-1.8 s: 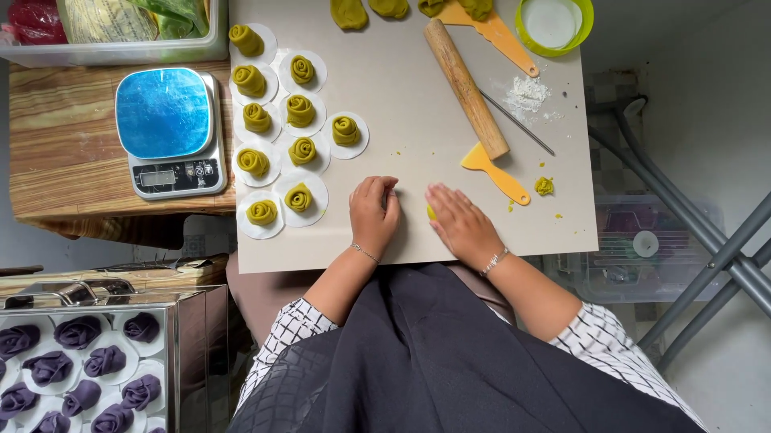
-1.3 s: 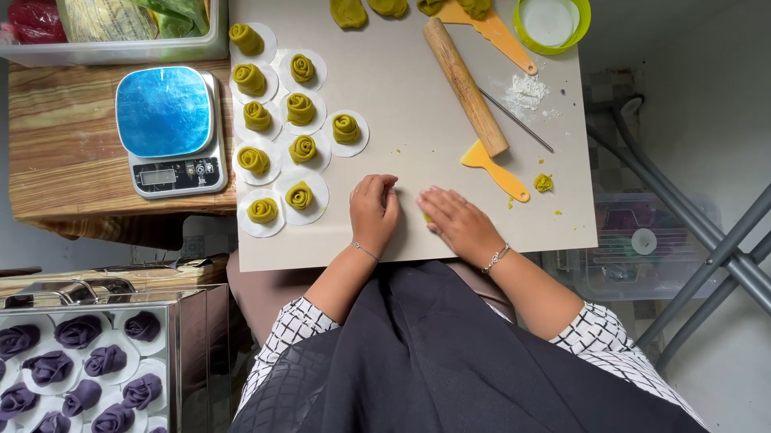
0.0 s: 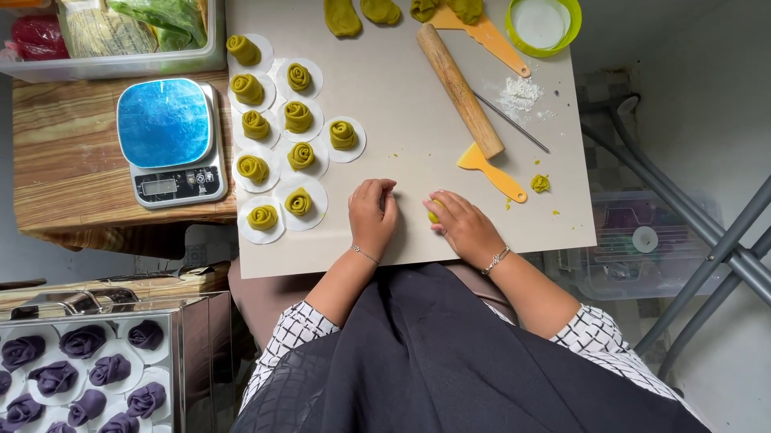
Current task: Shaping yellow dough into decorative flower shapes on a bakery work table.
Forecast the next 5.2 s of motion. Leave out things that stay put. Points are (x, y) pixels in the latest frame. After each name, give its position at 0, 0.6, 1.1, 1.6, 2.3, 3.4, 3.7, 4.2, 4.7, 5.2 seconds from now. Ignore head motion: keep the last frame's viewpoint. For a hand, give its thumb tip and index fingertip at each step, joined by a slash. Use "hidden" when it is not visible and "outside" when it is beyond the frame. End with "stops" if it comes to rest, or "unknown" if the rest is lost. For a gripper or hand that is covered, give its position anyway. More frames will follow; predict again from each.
left hand: (386, 194)/(394, 187) (385, 195)/(393, 187) (381, 219)/(389, 207) (378, 227)/(386, 208) (374, 227)/(382, 207) stops
right hand: (431, 228)/(426, 204) (461, 185)/(450, 176) (428, 221)/(417, 199) (424, 214)/(412, 193) (434, 219)/(420, 200) (413, 210)/(402, 190) (432, 210)/(429, 183) (426, 223)/(415, 202) (406, 207)/(392, 190) (399, 182)/(393, 158)

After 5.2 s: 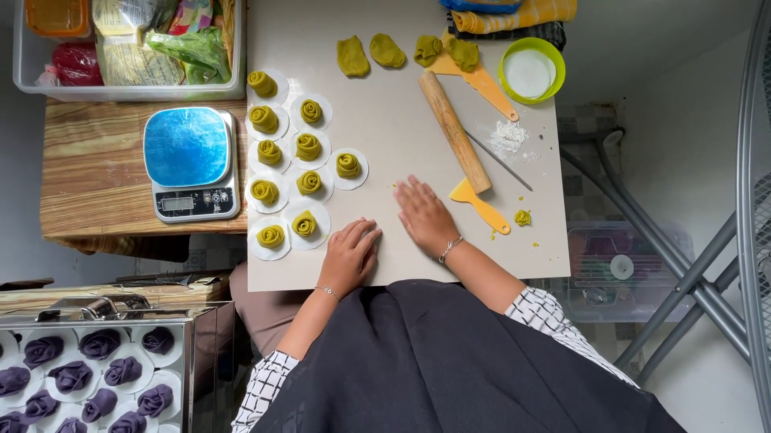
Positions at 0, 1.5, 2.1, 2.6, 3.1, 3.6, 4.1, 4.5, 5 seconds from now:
yellow dough ball: hidden (427, 229) (425, 225) (406, 215) (410, 222) (415, 229) (419, 236) (418, 232) (417, 228)
right hand: (399, 213)/(394, 192) (420, 238)/(415, 220) (418, 233)/(413, 211) (398, 232)/(391, 213) (392, 212)/(390, 189) (409, 215)/(407, 193) (412, 247)/(409, 224) (394, 225)/(387, 208) (398, 215)/(395, 196)

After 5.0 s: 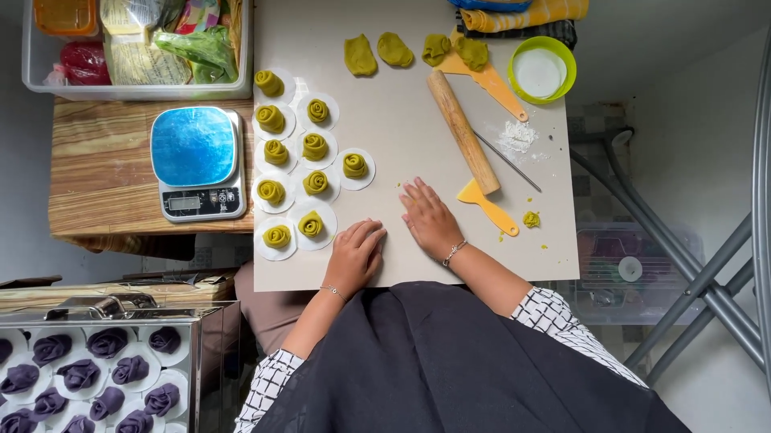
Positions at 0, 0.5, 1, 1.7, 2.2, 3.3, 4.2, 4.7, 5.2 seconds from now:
small yellow plastic scraper: (485, 204) (485, 204) (485, 204) (485, 204) (485, 204) (490, 205) (520, 212) (514, 205) (514, 205)
right hand: (403, 215)/(400, 196) (415, 231)/(413, 210) (424, 248)/(415, 231) (450, 218)/(443, 198) (408, 230)/(401, 211) (479, 231)/(476, 219) (495, 233)/(514, 215) (424, 239)/(421, 214) (427, 244)/(426, 220)

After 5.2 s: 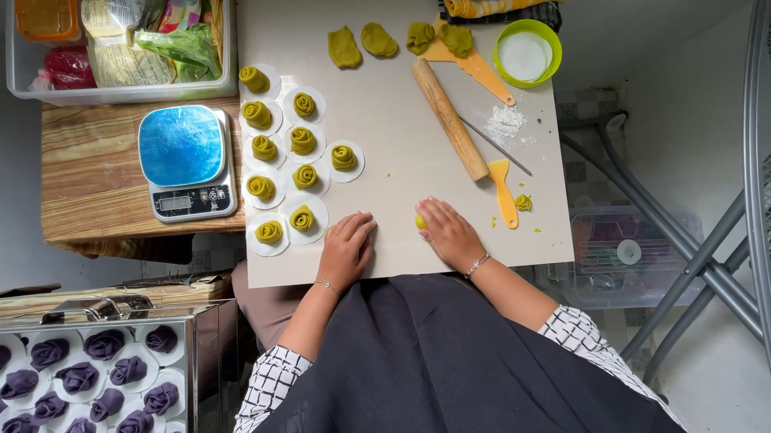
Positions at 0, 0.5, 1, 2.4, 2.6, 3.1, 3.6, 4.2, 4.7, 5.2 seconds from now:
wooden rolling pin: (449, 120) (449, 120) (449, 120) (449, 120) (450, 119) (453, 172) (472, 182) (465, 180) (464, 176) (458, 173)
left hand: (367, 239)/(375, 225) (367, 240)/(375, 225) (367, 241)/(375, 225) (367, 240)/(375, 225) (366, 240)/(375, 225) (393, 232)/(386, 203) (417, 229)/(414, 201) (422, 230)/(411, 203) (381, 207)/(383, 198) (281, 329)/(284, 280)
right hand: (419, 233)/(417, 209) (414, 241)/(406, 227) (400, 226)/(390, 209) (435, 192)/(436, 167) (446, 157)/(464, 130) (467, 206)/(478, 186) (480, 213)/(495, 197) (477, 212)/(492, 193) stops

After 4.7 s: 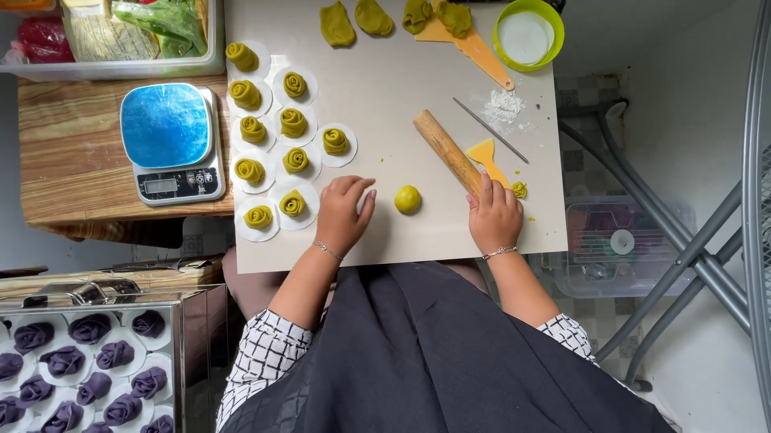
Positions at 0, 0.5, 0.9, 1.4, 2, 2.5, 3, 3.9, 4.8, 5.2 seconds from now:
wooden rolling pin: (457, 161) (450, 158) (450, 158) (448, 160) (446, 157) (447, 156) (447, 162) (408, 196) (409, 199) (406, 186)
left hand: (371, 192)/(373, 182) (247, 315)/(248, 263) (238, 288)/(260, 238) (253, 222)/(272, 203) (245, 275)/(298, 252) (257, 281)/(343, 260) (366, 208)/(373, 197) (391, 198)/(377, 178) (389, 186)/(372, 157) (384, 161)/(365, 127)
right hand: (468, 195)/(484, 175) (469, 194)/(484, 174) (467, 194)/(481, 174) (468, 195)/(481, 176) (467, 193)/(479, 173) (465, 193)/(481, 172) (468, 195)/(481, 174) (438, 182)/(439, 170) (436, 182)/(440, 156) (433, 162)/(440, 134)

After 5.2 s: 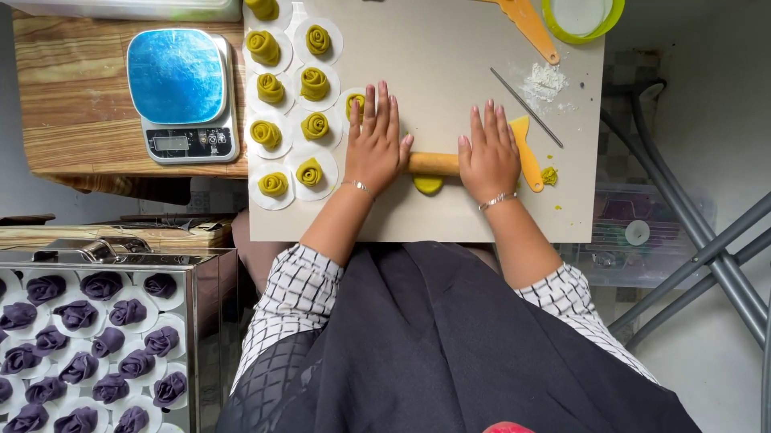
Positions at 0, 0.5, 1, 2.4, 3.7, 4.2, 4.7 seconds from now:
yellow dough ball: (428, 180) (431, 166) (429, 171) (429, 165) (428, 180) (429, 165) (427, 179)
wooden rolling pin: (432, 164) (434, 180) (432, 173) (426, 179) (431, 160) (428, 183) (429, 155)
left hand: (410, 134)/(393, 95) (417, 174)/(396, 136) (413, 163)/(393, 128) (398, 152)/(364, 134) (418, 147)/(396, 109) (413, 200)/(396, 158) (413, 136)/(397, 96)
right hand: (463, 139)/(473, 108) (459, 169)/(465, 138) (455, 163)/(465, 132) (446, 184)/(463, 153) (457, 138)/(465, 110) (452, 195)/(460, 164) (451, 131)/(472, 99)

